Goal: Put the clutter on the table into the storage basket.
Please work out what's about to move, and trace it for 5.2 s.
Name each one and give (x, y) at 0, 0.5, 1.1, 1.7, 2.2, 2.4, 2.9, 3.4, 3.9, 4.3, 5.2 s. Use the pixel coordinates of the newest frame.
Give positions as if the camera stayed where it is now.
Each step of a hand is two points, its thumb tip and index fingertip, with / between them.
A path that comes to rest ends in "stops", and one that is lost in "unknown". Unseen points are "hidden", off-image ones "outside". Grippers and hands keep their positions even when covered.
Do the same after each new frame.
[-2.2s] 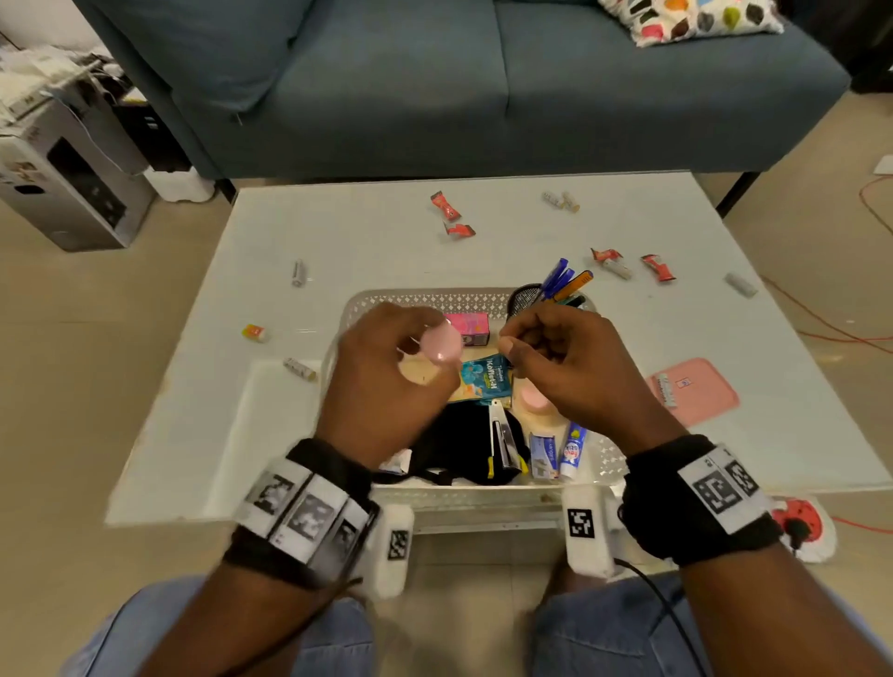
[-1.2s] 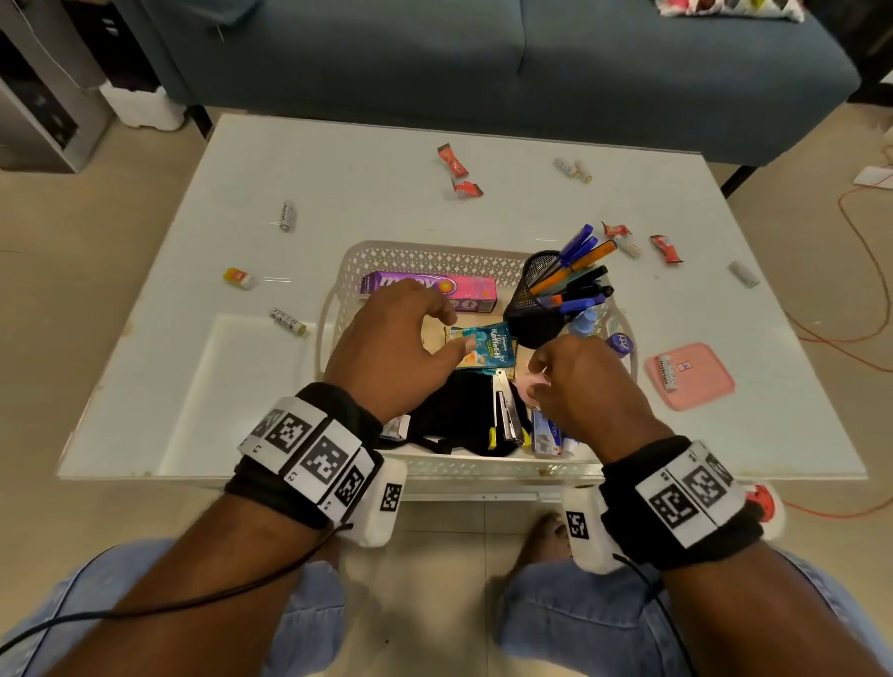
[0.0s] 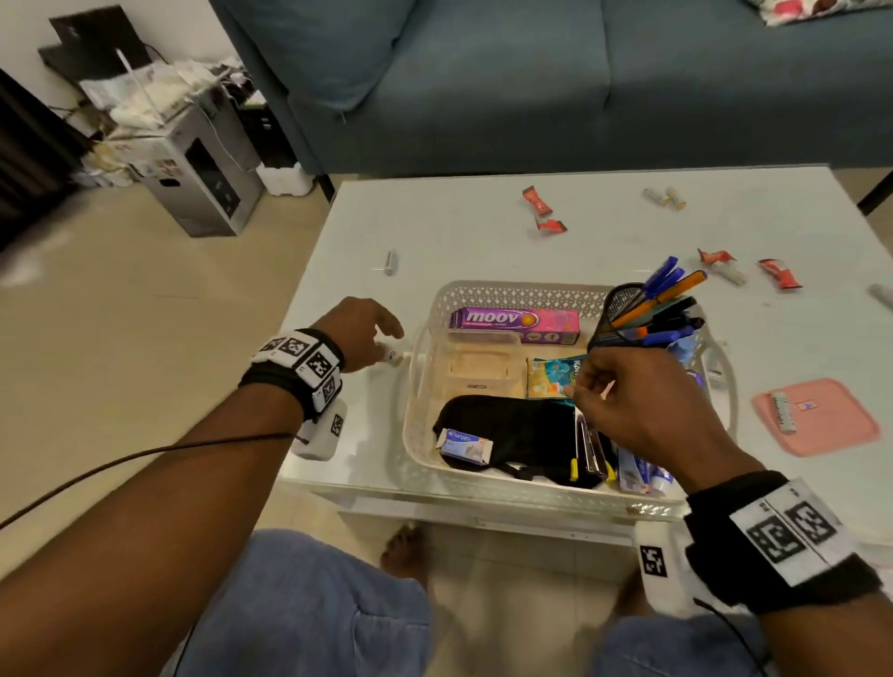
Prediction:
white AA battery: (391, 355) (391, 312) (519, 366) (477, 365) (450, 365) stops
white AA battery: (389, 261) (389, 261) (389, 261) (389, 261) (389, 261) (389, 261) (399, 240) (411, 215) (506, 343) (497, 346) (491, 360)
left hand: (386, 355)/(397, 341) (393, 316)/(396, 310) (512, 358)/(516, 362) (402, 356)/(407, 356) (406, 346)/(402, 349) (401, 305)/(387, 318) (409, 259)/(376, 265) (419, 225)/(409, 243) (502, 358)/(504, 362) (414, 340)/(404, 330) (466, 338)/(454, 327)
right hand: (568, 386)/(581, 392) (555, 384)/(568, 387) (509, 385)/(515, 358) (449, 364)/(472, 363) (506, 383)/(523, 390) (522, 405)/(540, 411) (520, 376)/(537, 379) (519, 364)/(536, 373) (494, 346)/(500, 364) (487, 335)/(491, 355) (529, 278)/(544, 294)

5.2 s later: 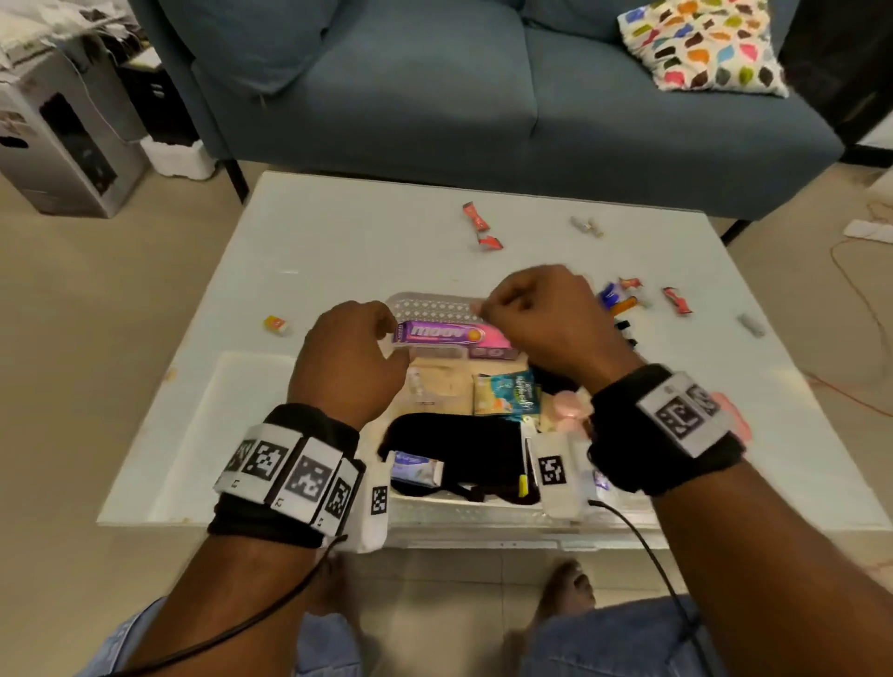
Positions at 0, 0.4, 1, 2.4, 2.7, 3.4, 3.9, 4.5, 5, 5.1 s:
white AA battery: (751, 324) (751, 324) (752, 324) (495, 363) (474, 374) (455, 378) stops
white AA battery: (640, 296) (640, 296) (640, 296) (640, 296) (640, 296) (640, 296) (640, 293) (640, 290) (672, 268) (681, 257)
left hand: (427, 354)/(413, 342) (565, 506)/(550, 502) (564, 514)/(557, 510) (479, 349)/(484, 351) (474, 353)/(469, 344) (451, 369)/(433, 363) (572, 502)/(556, 505) (561, 504)/(549, 502) stops
right hand: (494, 296)/(506, 312) (692, 291)/(699, 297) (739, 331)/(763, 327) (496, 366)/(490, 373) (484, 371)/(480, 370) (522, 353)/(523, 358) (615, 282)/(611, 287) (632, 303)/(650, 288) (674, 276)/(680, 286) (686, 265)/(688, 272)

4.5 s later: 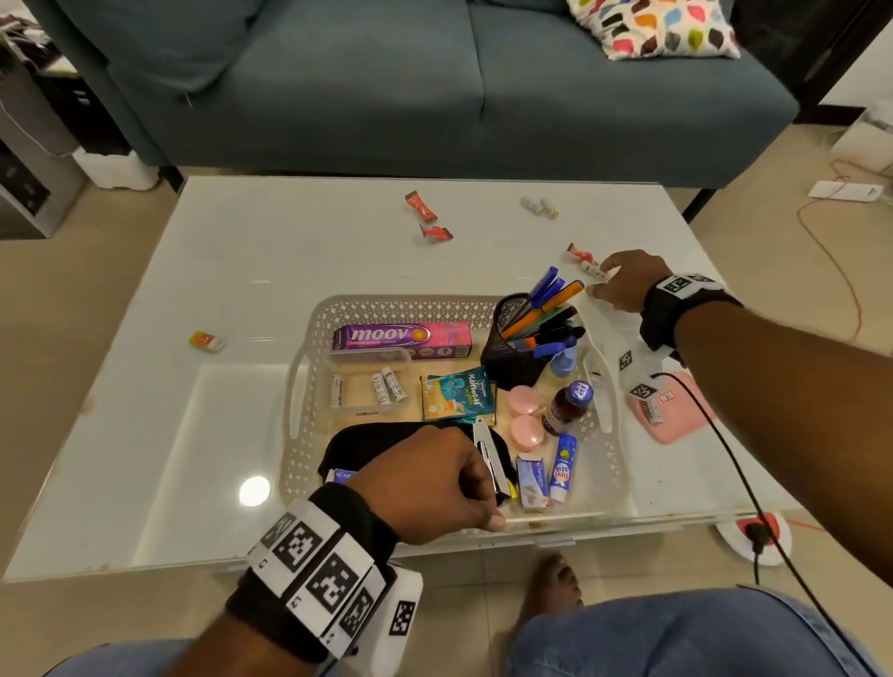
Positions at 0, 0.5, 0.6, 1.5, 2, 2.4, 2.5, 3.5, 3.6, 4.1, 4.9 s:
white AA battery: (594, 271) (619, 246) (620, 234) (422, 372) (380, 402) (376, 402) (375, 402) (364, 402) (364, 402) hidden hidden
white AA battery: (652, 409) (652, 409) (652, 409) (652, 409) (652, 409) (652, 409) (652, 409) (650, 360) (624, 328) (455, 401) hidden
left hand: (505, 516)/(494, 514) (505, 518)/(493, 514) (504, 519)/(491, 515) (421, 366)/(425, 363) (379, 379)/(367, 386) (469, 421)/(457, 418) (505, 480)/(491, 474) (487, 520)/(488, 508) (490, 493)/(486, 478) (454, 392)/(454, 364) (358, 391)/(351, 374)
right hand: (587, 286)/(606, 268) (622, 254)/(630, 264) (627, 242)/(632, 249) (424, 388)/(423, 390) (462, 370)/(464, 377) (563, 296)/(556, 301) (633, 277)/(625, 283) (642, 337)/(642, 342) (627, 309)/(622, 308) (464, 386)/(480, 374) (488, 343)/(495, 340)

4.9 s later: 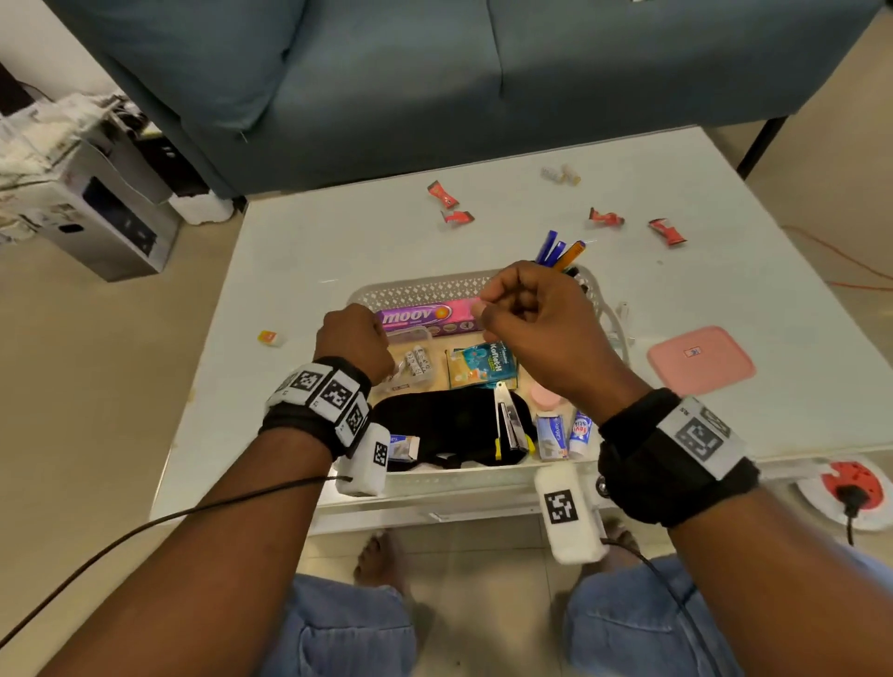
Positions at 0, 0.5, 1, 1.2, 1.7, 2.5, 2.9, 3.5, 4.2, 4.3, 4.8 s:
white AA battery: hidden hidden hidden hidden hidden (509, 247) (409, 336) hidden hidden hidden hidden
left hand: (388, 366)/(382, 351) (459, 400)/(452, 392) (486, 450)/(481, 431) (482, 446)/(477, 427) (489, 432)/(475, 426) (441, 332)/(437, 336) (430, 327)/(433, 320) (399, 344)/(381, 338) (389, 364)/(378, 346) (387, 362)/(380, 343) (388, 349)/(387, 346)
right hand: (481, 308)/(485, 304) (523, 263)/(528, 264) (626, 317)/(630, 315) (619, 342)/(621, 330) (615, 363)/(636, 360) (532, 274)/(534, 282) (434, 357)/(440, 362) (478, 298)/(483, 302) (484, 280)/(484, 283) (483, 280)/(483, 283) (476, 288)/(476, 290)

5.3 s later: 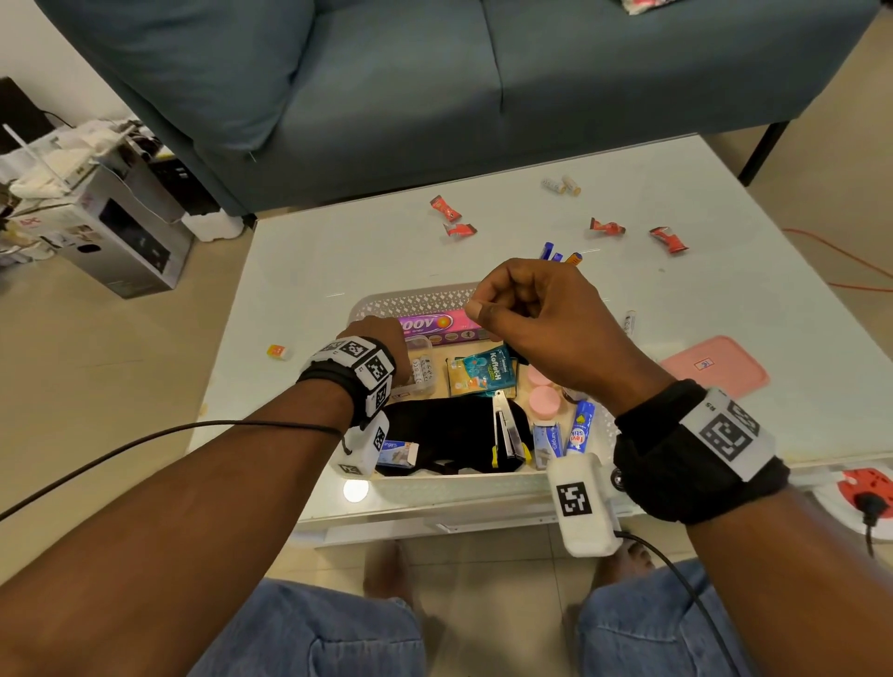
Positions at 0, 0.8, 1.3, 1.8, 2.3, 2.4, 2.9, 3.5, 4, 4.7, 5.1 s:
white AA battery: (629, 324) (629, 324) (629, 324) (629, 324) (607, 299) (600, 291) (563, 250) (427, 374) hidden hidden hidden
left hand: (401, 371)/(390, 354) (407, 389)/(388, 333) (384, 387)/(386, 322) (464, 446)/(452, 428) (468, 489)/(470, 475) (469, 489)/(471, 476) (465, 442)/(464, 423) (438, 403)/(436, 344) (413, 377)/(408, 342) (420, 375)/(416, 360) (415, 377)/(419, 361)
right hand: (474, 304)/(475, 305) (464, 321)/(461, 320) (455, 329)/(457, 332) (609, 221)/(598, 221) (615, 324)/(634, 320) (619, 326)/(633, 323) (552, 252)/(557, 240) (427, 362)/(444, 347) (449, 315)/(461, 307) (464, 300)/(464, 301) (494, 225)/(500, 232)

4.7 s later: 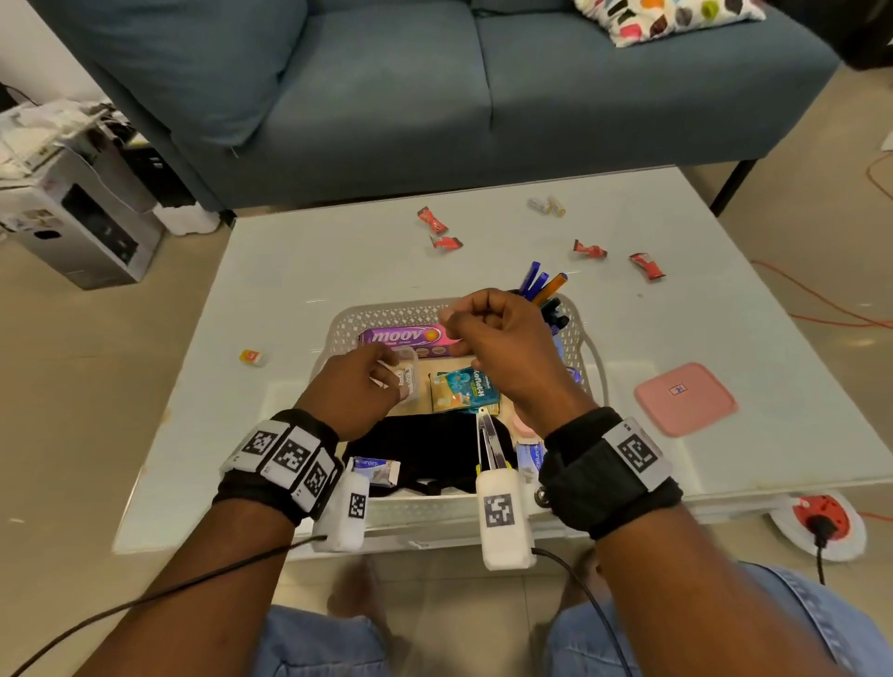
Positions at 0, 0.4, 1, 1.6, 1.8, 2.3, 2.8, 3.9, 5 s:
white AA battery: (555, 207) (555, 207) (555, 207) (554, 210) (548, 195) (459, 265) (396, 347) hidden hidden
left hand: (402, 389)/(398, 374) (397, 391)/(402, 375) (417, 370)/(400, 385) (420, 371)/(404, 379) (420, 374)/(403, 384) (411, 368)/(404, 356) (385, 341)/(400, 349) (397, 372)/(386, 371) (447, 441)/(443, 440)
right hand: (452, 317)/(452, 317) (486, 244)/(492, 251) (557, 202)/(568, 201) (559, 213)/(576, 216) (554, 197)/(566, 204) (478, 288)/(472, 297) (396, 368)/(391, 380) (468, 289)/(468, 297) (547, 215)/(544, 195)

